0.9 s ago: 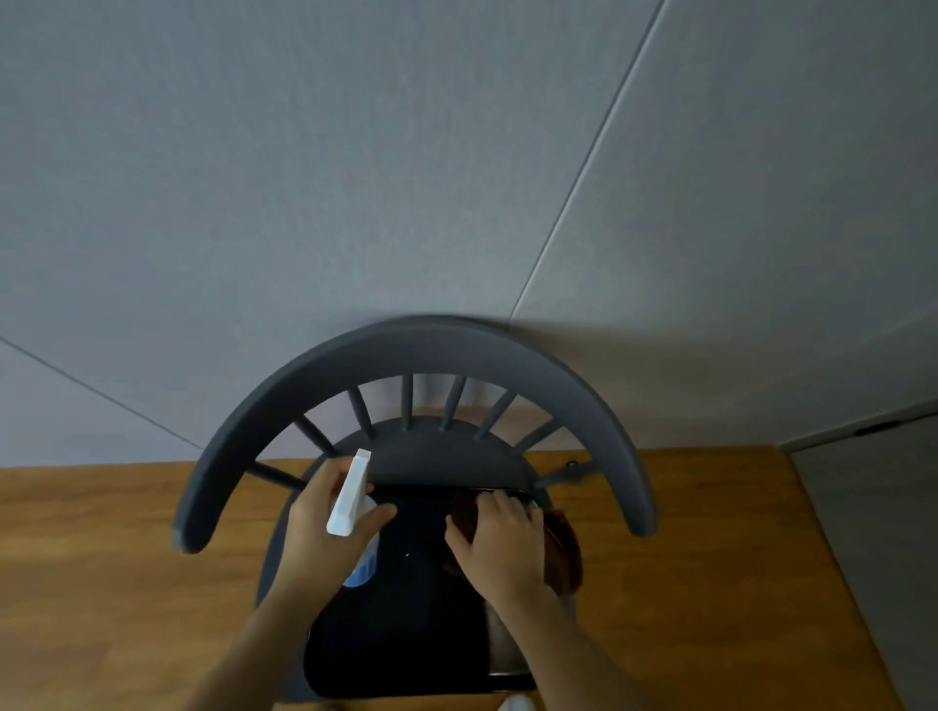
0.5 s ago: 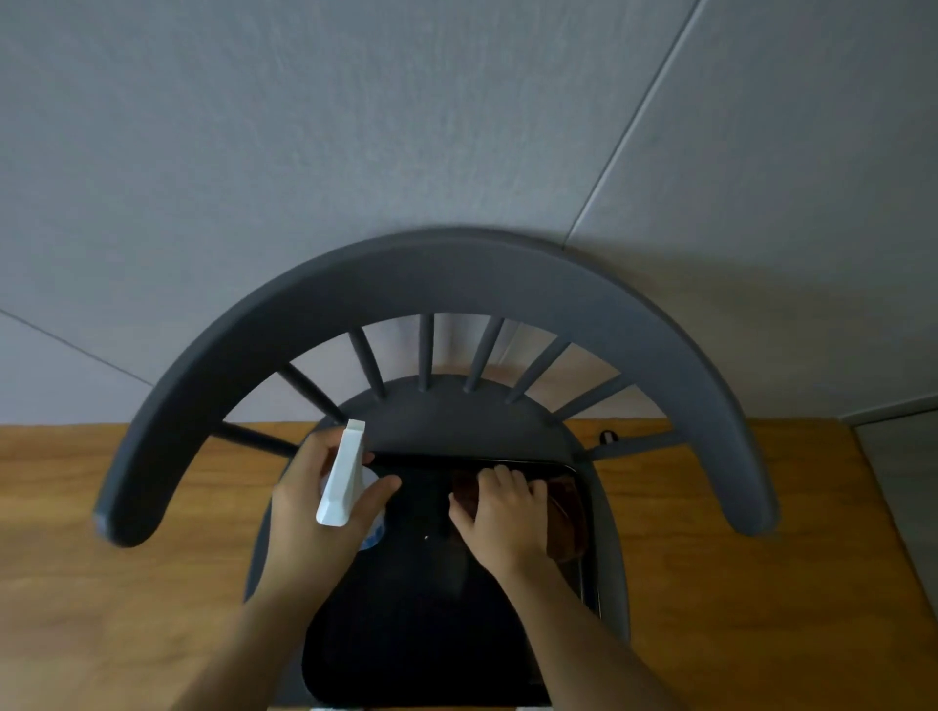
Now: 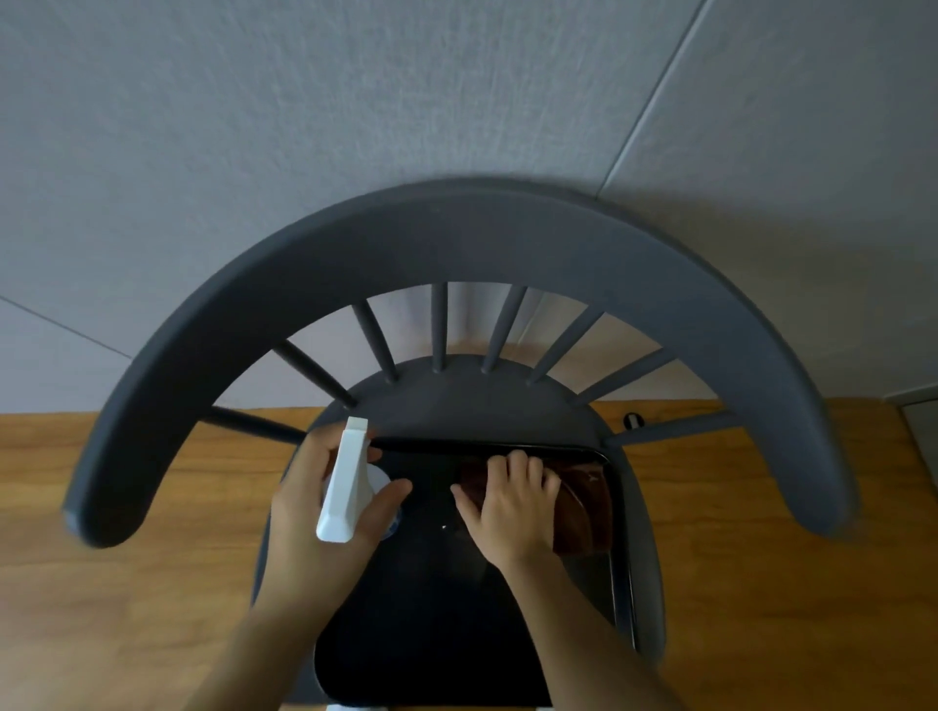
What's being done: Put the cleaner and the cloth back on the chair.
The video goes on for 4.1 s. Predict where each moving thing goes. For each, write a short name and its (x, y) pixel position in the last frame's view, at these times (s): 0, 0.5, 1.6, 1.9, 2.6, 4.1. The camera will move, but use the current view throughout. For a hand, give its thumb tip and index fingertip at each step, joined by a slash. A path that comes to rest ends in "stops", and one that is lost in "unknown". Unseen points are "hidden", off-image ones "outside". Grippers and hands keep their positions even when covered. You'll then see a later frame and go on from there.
white spray bottle with blue label: (359, 493) (350, 523) stops
dark brown cloth: (539, 506) (525, 513) stops
left hand: (406, 493)/(373, 443) (407, 585)/(322, 477) (469, 530)/(456, 518) (462, 548)/(444, 532) (453, 490)/(461, 477) (511, 551)/(470, 472)
right hand: (456, 486)/(493, 480) (514, 525)/(551, 493) (577, 502)/(575, 486) (590, 517)/(575, 492) (588, 515)/(580, 481) (526, 522)/(563, 469)

